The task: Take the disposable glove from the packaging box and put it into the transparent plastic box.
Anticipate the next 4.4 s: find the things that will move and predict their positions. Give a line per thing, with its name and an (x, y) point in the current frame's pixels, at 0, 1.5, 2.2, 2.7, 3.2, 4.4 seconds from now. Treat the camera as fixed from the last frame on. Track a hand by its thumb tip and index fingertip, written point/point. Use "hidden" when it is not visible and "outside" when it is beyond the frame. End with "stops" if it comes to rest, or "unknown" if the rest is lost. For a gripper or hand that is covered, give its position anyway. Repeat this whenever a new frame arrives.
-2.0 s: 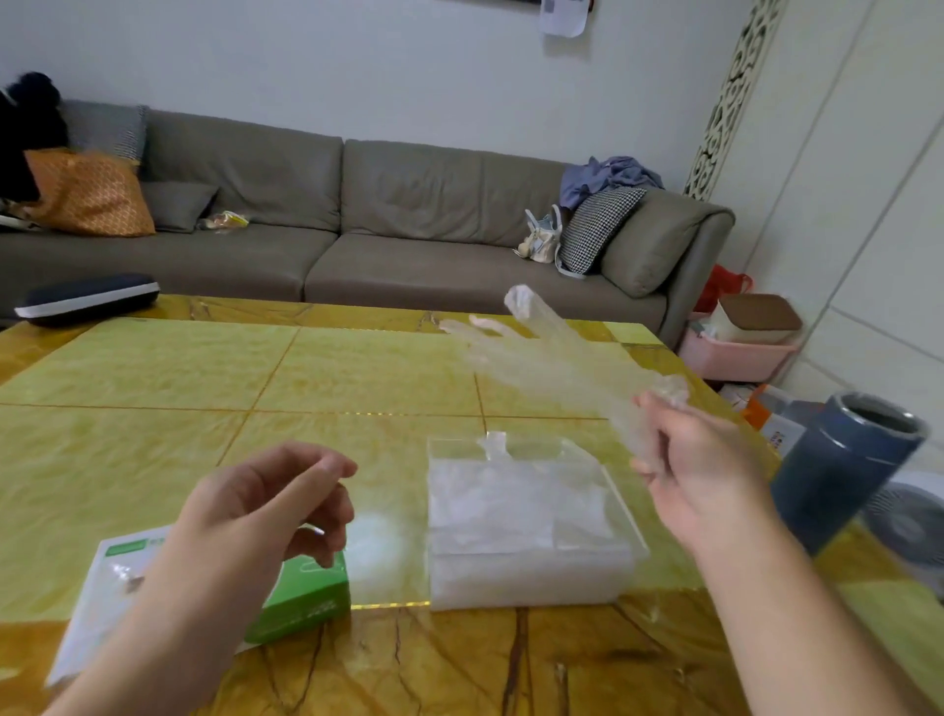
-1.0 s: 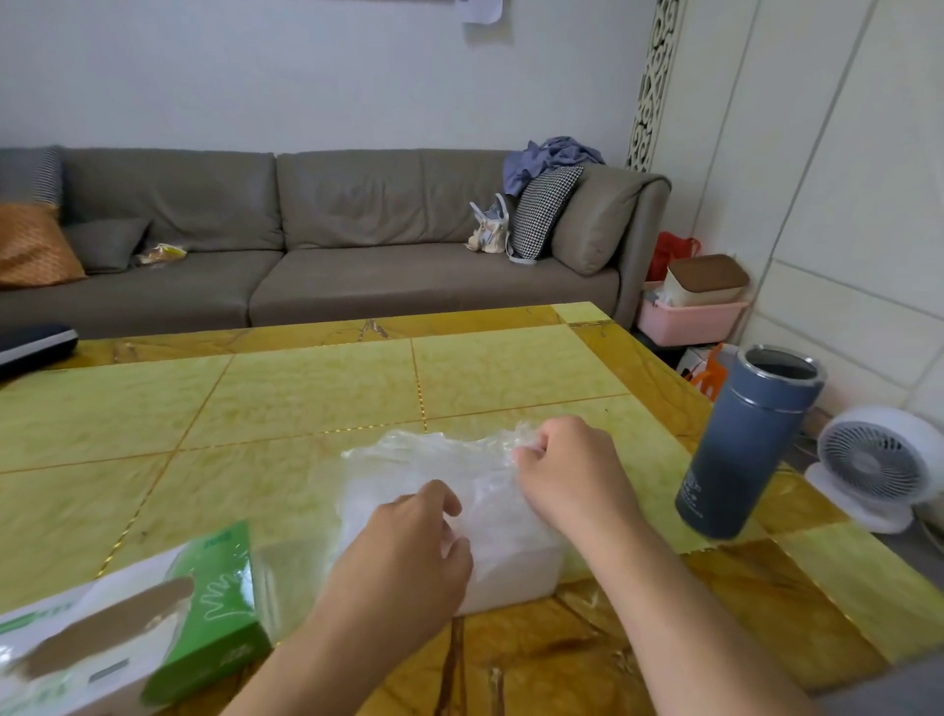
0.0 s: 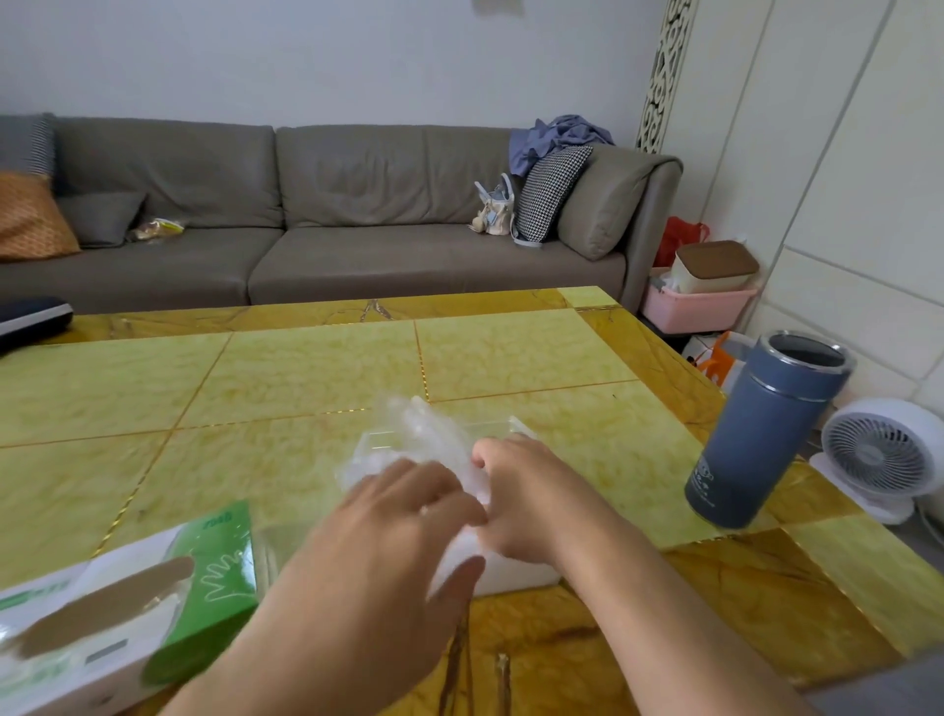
translucent disposable glove: (435, 450) (411, 444) (467, 482) (466, 502) stops
left hand: (478, 572)/(487, 537) (470, 479)/(491, 465) (431, 521)/(412, 504) (435, 506)/(435, 502) (432, 514)/(427, 523) (424, 500)/(420, 512)
right hand: (485, 506)/(475, 467) (493, 516)/(479, 491) (479, 522)/(503, 450) (495, 524)/(446, 469) (487, 517)/(505, 518) (501, 525)/(516, 506)

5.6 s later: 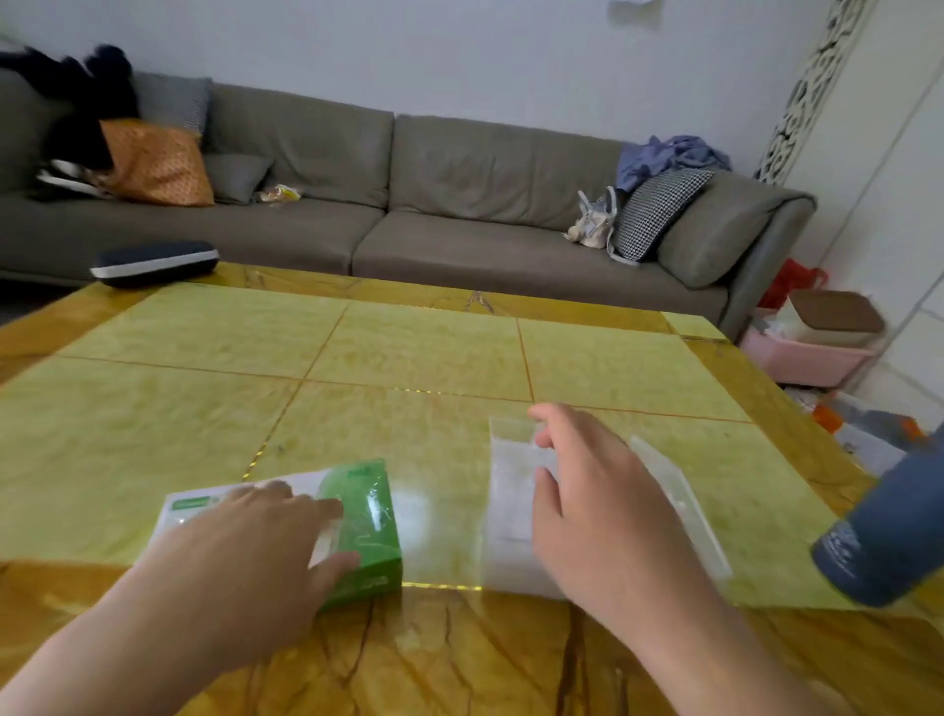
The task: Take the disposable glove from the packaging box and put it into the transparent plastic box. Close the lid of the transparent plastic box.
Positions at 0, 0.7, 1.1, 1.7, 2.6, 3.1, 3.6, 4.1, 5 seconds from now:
transparent plastic box with hinged lid: (531, 509) (531, 509) (531, 509) (531, 509) (562, 523) (541, 504) (534, 494) (504, 490) (490, 481)
green and white glove packaging box: (302, 524) (293, 531) (291, 527) (310, 507) (264, 524) stops
left hand: (370, 535)/(352, 499) (335, 578)/(318, 559) (361, 590)/(343, 562) (369, 548)/(379, 491) (631, 507)/(610, 458) (591, 496)/(573, 500) (545, 472)/(541, 492) (518, 528)/(528, 486) (452, 516)/(475, 494)
right hand: (553, 465)/(528, 398) (374, 615)/(328, 548) (357, 612)/(326, 518) (415, 570)/(366, 516) (663, 437)/(665, 468) (662, 451)/(642, 432) (678, 419)/(660, 405) (629, 421)/(609, 403) (613, 443)/(606, 416)

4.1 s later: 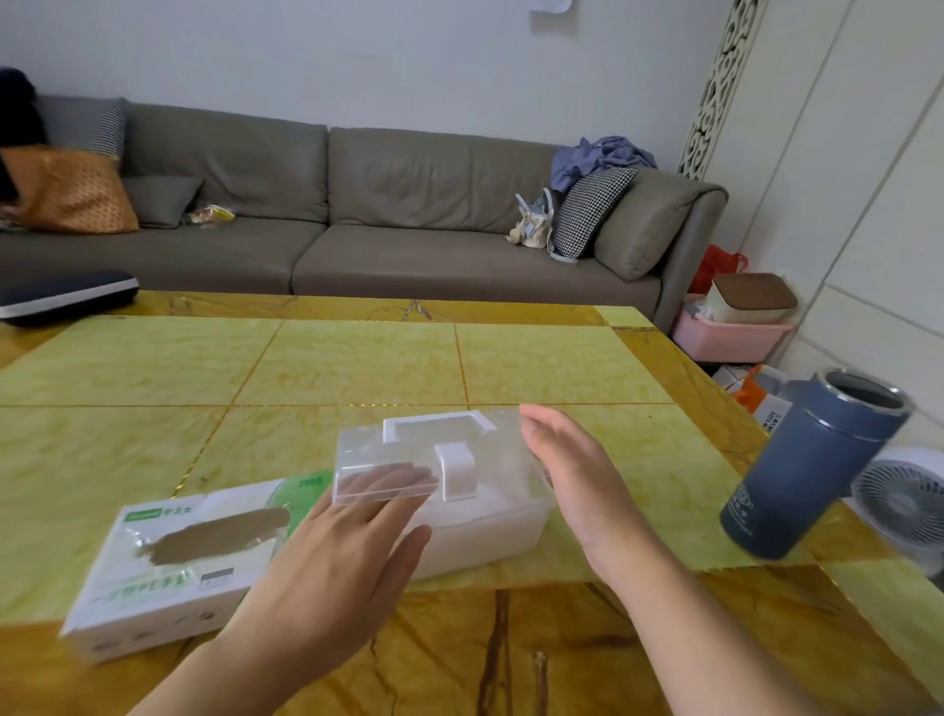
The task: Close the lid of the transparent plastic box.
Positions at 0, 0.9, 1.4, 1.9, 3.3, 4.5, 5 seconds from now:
transparent plastic box with hinged lid: (450, 495) (425, 489) (419, 489) (418, 486) (411, 485) (416, 489) (405, 488)
left hand: (425, 531)/(438, 488) (362, 527)/(384, 503) (347, 522)/(310, 464) (339, 483)/(314, 447) (310, 454)/(319, 450) (368, 518)/(351, 450) (361, 525)/(358, 453)
right hand: (527, 416)/(515, 401) (518, 438)/(514, 413) (511, 446)/(515, 416) (504, 448)/(512, 407) (472, 478)/(492, 418) (466, 481)/(484, 419) (401, 511)/(414, 442)

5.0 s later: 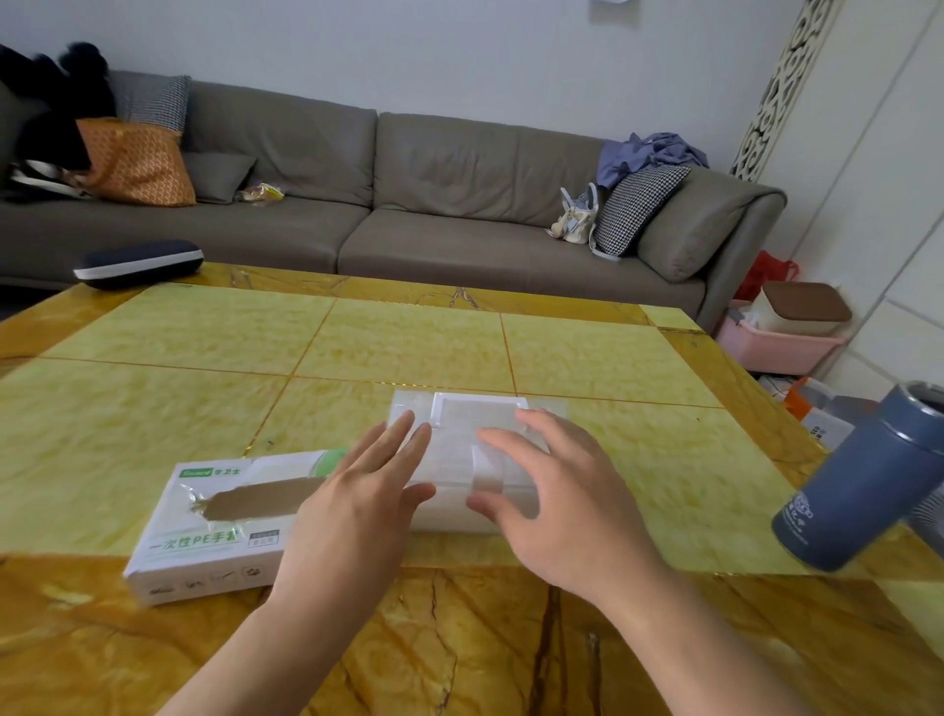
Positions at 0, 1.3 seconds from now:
green and white glove packaging box: (248, 521) (281, 456)
left hand: (427, 496)/(428, 428) (416, 503)/(398, 397)

